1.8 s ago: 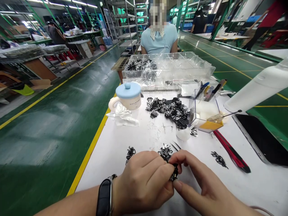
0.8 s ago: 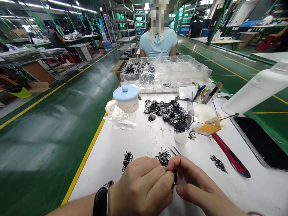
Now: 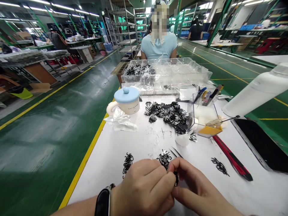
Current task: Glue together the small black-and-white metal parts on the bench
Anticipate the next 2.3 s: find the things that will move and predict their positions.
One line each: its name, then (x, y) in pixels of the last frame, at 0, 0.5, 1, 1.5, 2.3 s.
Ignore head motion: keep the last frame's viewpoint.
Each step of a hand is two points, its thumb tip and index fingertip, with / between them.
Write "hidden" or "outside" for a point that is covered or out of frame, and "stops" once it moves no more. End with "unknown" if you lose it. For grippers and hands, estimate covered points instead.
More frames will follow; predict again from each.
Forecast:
black-and-white metal ornament: (176, 179) (170, 182) (173, 185) (177, 188) (175, 186)
left hand: (170, 185)/(178, 185) (168, 185)/(177, 182) (178, 198)/(173, 187) (181, 197)/(173, 183) (179, 193)/(171, 181)
right hand: (172, 189)/(170, 179) (171, 184)/(171, 181) (176, 181)/(182, 192) (178, 179)/(185, 192) (177, 175)/(186, 188)

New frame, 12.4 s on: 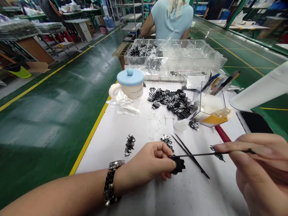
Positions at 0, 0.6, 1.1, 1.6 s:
left hand: (175, 167)/(172, 158) (175, 168)/(173, 158) (176, 170)/(172, 159) (174, 175)/(172, 166)

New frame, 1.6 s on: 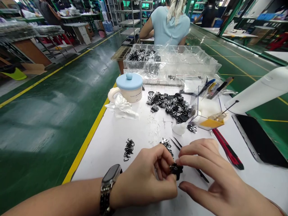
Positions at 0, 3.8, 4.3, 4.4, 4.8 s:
black-and-white metal ornament: (176, 170) outside hidden hidden hidden
black-and-white metal ornament: (155, 108) (155, 108) (155, 108) (154, 109) (165, 114)
right hand: (185, 178)/(179, 164) outside unknown

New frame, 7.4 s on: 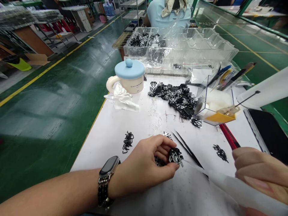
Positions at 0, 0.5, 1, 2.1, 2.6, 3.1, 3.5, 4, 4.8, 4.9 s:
black-and-white metal ornament: (176, 157) (176, 157) (175, 155) (165, 133) (167, 138) (173, 151) (175, 156) (177, 160) stops
small translucent glue bottle: hidden (239, 191) (230, 125) (186, 122) stops
tiny silver metal part: hidden hidden hidden hidden hidden (184, 145) (187, 144) (192, 157) (182, 157) (182, 156)
left hand: (179, 167)/(177, 149) (180, 168)/(176, 150) (179, 167)/(176, 149) (167, 143)/(165, 126) (171, 146)/(168, 132) (177, 165)/(177, 145) (180, 172)/(179, 148) (180, 178)/(184, 155) (183, 173)/(183, 151) (182, 173)/(182, 150)

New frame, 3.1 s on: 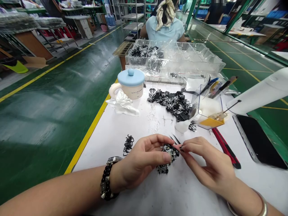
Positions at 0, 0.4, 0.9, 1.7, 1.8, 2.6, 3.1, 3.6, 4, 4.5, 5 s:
black-and-white metal ornament: (171, 152) (174, 156) (175, 161) (175, 159) (175, 159) (176, 160) (176, 161) (179, 162) (178, 163) (179, 165) (181, 170)
tiny silver metal part: (181, 146) (183, 145) (187, 156) (179, 156) (179, 156) (179, 159) (179, 160) (182, 161) (180, 161) (181, 163) (183, 168)
left hand: (175, 161)/(174, 145) (178, 167)/(176, 148) (178, 174)/(180, 154) (180, 170)/(179, 150) (180, 170)/(179, 150) (179, 172)/(180, 152) (177, 171)/(180, 153) (182, 175)/(181, 155) (184, 176)/(179, 155) (185, 181)/(181, 158) (184, 193)/(180, 163)
right hand: (186, 155)/(183, 152) (184, 149)/(184, 148) (187, 157)/(187, 154) (183, 158)/(181, 160) (183, 157)/(181, 159) (188, 163)/(184, 165) (187, 168)/(184, 169) (188, 165)/(190, 174) (184, 160)/(186, 171) (183, 162)/(186, 170) (185, 169)/(189, 174)

